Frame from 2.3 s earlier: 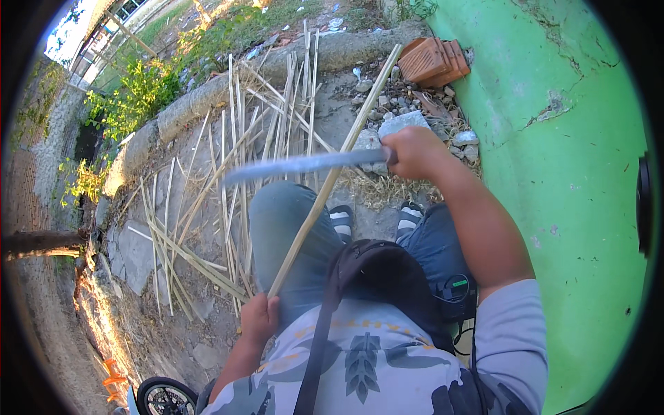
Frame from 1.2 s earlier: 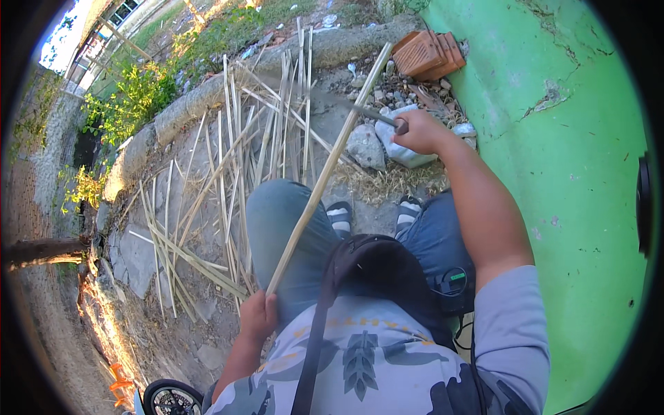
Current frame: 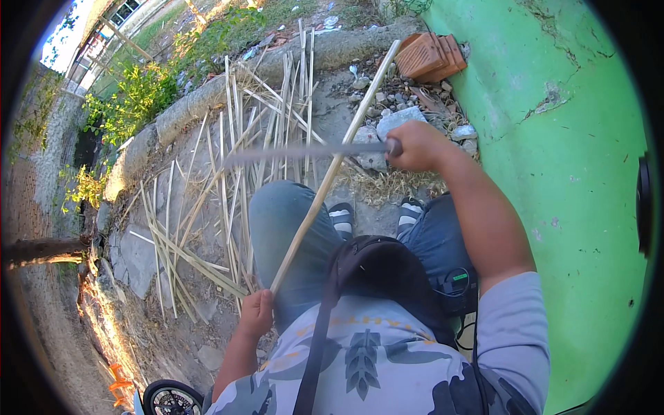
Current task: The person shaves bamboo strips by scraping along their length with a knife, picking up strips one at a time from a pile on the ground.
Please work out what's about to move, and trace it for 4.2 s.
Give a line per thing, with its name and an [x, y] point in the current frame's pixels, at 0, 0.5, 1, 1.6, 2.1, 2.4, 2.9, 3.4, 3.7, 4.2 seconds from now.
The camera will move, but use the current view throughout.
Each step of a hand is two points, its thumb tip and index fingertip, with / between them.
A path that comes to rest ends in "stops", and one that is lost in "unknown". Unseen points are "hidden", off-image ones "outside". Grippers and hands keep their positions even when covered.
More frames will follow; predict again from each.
long knife: [322, 150] [302, 195] [317, 201] [327, 178] [327, 181] [318, 208] [309, 169] [314, 155] [311, 167] [321, 146]
bamboo strip: [329, 178] [322, 183] [331, 187] [333, 192] [332, 194] [331, 197] [320, 183] [317, 185] [324, 183] [328, 178]
left hand: [267, 293]/[270, 309] [264, 302]/[265, 316] [279, 299]/[279, 311] [276, 319]/[275, 329] [283, 305]/[282, 315] [282, 312]/[281, 321] [272, 298]/[271, 308] [269, 301]/[268, 311] [278, 297]/[275, 308] [279, 296]/[276, 307]
right hand: [389, 156]/[395, 151] [380, 177]/[382, 168] [385, 184]/[386, 181] [401, 186]/[401, 180] [399, 183]/[399, 178] [391, 196]/[391, 190] [374, 173]/[376, 169] [374, 170]/[376, 165] [379, 176]/[381, 171] [390, 169]/[391, 165]

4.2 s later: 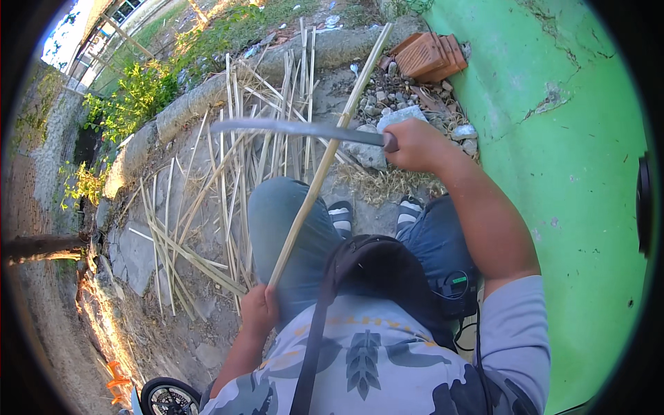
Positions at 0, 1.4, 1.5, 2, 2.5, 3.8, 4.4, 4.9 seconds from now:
long knife: [316, 130] [363, 98] [364, 115] [373, 114] [373, 108] [426, 91] [447, 70] [446, 75]
bamboo strip: [324, 165] [343, 182] [353, 177] [343, 191] [346, 197] [380, 198] [387, 204] [377, 212]
left hand: [271, 289]/[269, 300] [282, 305]/[277, 317] [286, 304]/[280, 317] [284, 333]/[280, 344] [285, 328]/[276, 336] [306, 341]/[293, 345] [290, 387]/[285, 391] [290, 374]/[284, 377]
right hand: [388, 153]/[389, 150] [432, 137]/[432, 134] [440, 139]/[440, 134] [448, 144]/[448, 140] [447, 149]/[445, 145] [489, 141]/[488, 135] [525, 126]/[525, 121] [512, 138]/[510, 133]

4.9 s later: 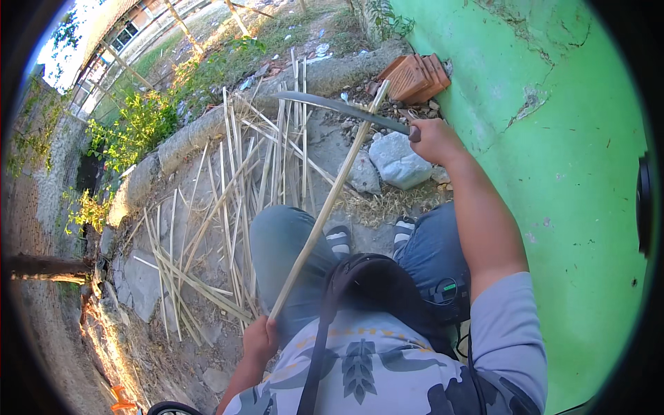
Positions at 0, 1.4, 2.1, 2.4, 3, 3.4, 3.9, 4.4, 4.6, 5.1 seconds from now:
long knife: [356, 112] [395, 106] [385, 120] [383, 124] [370, 160] [399, 111] [396, 108] [394, 90] [397, 91] [422, 94]
bamboo strip: [328, 205] [366, 186] [365, 193] [355, 197] [344, 203] [344, 203] [334, 196] [343, 194] [344, 195] [358, 189]
left hand: [272, 320]/[269, 329] [314, 297]/[305, 306] [312, 301]/[306, 311] [300, 306]/[296, 316] [296, 316]/[296, 324] [295, 309]/[293, 318] [286, 298]/[286, 305] [294, 294]/[295, 301] [294, 298]/[297, 306] [306, 291]/[309, 300]
right hand: [410, 142]/[410, 139] [444, 136]/[442, 130] [438, 140]/[438, 136] [434, 139]/[433, 135] [425, 152]/[425, 148] [435, 141]/[435, 136] [419, 137]/[424, 132] [431, 123]/[437, 118] [430, 125]/[437, 123] [431, 132]/[439, 134]

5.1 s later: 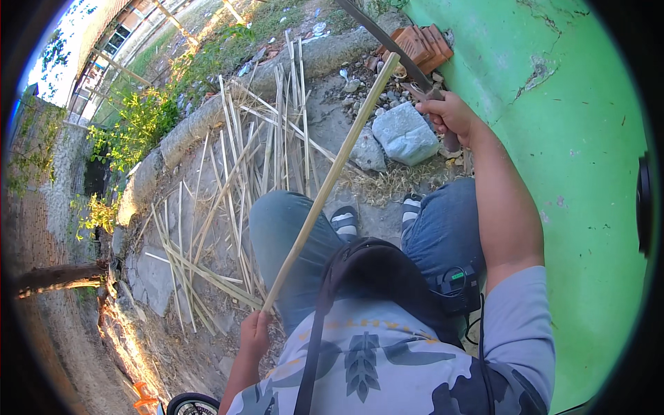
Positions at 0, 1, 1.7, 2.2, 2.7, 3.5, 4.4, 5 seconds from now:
long knife: [398, 54] [352, 86] [396, 65] [341, 72] [342, 85] [392, 93] [163, 200] [252, 155]
bamboo strip: [327, 187] [315, 186] [310, 196] [311, 189] [315, 190] [309, 193] [190, 234] [256, 206]
left hand: [262, 314]/[269, 322] [259, 311]/[265, 324] [247, 313]/[252, 328] [252, 309]/[257, 323] [255, 305]/[259, 318] [243, 314]/[247, 326] [166, 345]/[180, 357] [222, 293]/[228, 303]
right hand: [417, 107]/[428, 110] [416, 116]/[418, 106] [425, 109]/[432, 106] [406, 109]/[410, 97] [408, 111]/[409, 103] [412, 124]/[412, 116] [218, 212]/[221, 199] [300, 168]/[301, 162]

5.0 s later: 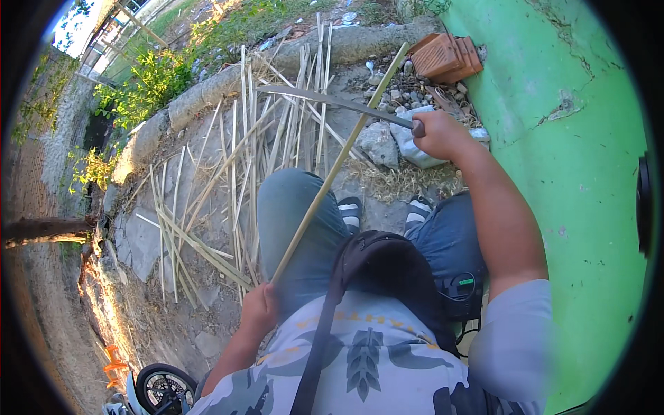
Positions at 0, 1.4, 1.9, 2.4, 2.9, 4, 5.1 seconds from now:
long knife: [351, 105] [328, 178] [362, 127] [380, 93] [380, 99] [377, 101] [331, 147]
bamboo strip: [334, 172] [337, 197] [346, 181] [366, 158] [360, 150] [349, 174] [333, 170]
left hand: [272, 285]/[272, 297] [280, 286]/[275, 294] [287, 275]/[281, 282] [303, 267]/[296, 276] [297, 259]/[291, 268] [292, 265]/[286, 273] [283, 261]/[279, 270]
right hand: [417, 136]/[416, 129] [392, 173]/[393, 171] [410, 155]/[408, 152] [442, 128]/[446, 122] [435, 121]/[441, 118] [417, 139]/[415, 133] [387, 155]/[390, 151]

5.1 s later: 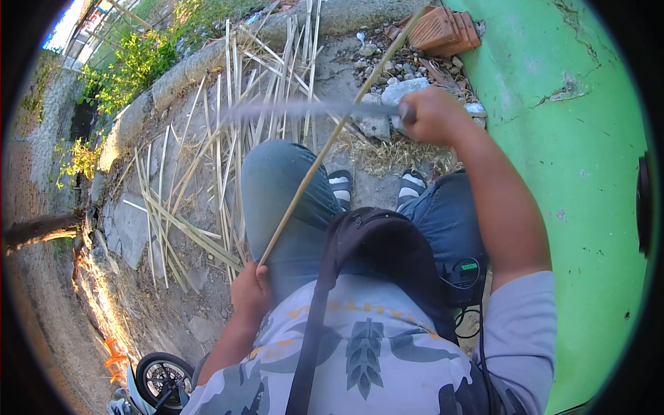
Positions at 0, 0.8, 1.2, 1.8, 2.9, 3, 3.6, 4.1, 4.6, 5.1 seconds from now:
long knife: [330, 108] [315, 111] [331, 77] [389, 67] [383, 64] [384, 64] [375, 58] [376, 56] [395, 42] [418, 24]
bamboo strip: [331, 141] [327, 139] [329, 133] [368, 123] [361, 127] [361, 129] [363, 113] [363, 115] [368, 108] [366, 120]
left hand: [265, 266]/[261, 275] [258, 276]/[253, 285] [260, 274]/[255, 283] [285, 281]/[275, 289] [296, 257]/[288, 268] [296, 258]/[288, 270] [296, 261]/[289, 273] [296, 257]/[289, 271] [304, 259]/[297, 271] [298, 255]/[291, 268]
right hand: [409, 122]/[412, 116] [414, 124]/[416, 116] [421, 114]/[424, 107] [477, 93]/[474, 88] [452, 102]/[454, 100] [452, 104]/[453, 102] [456, 103]/[456, 98] [457, 102]/[457, 97] [467, 101]/[472, 97] [463, 81]/[469, 76]

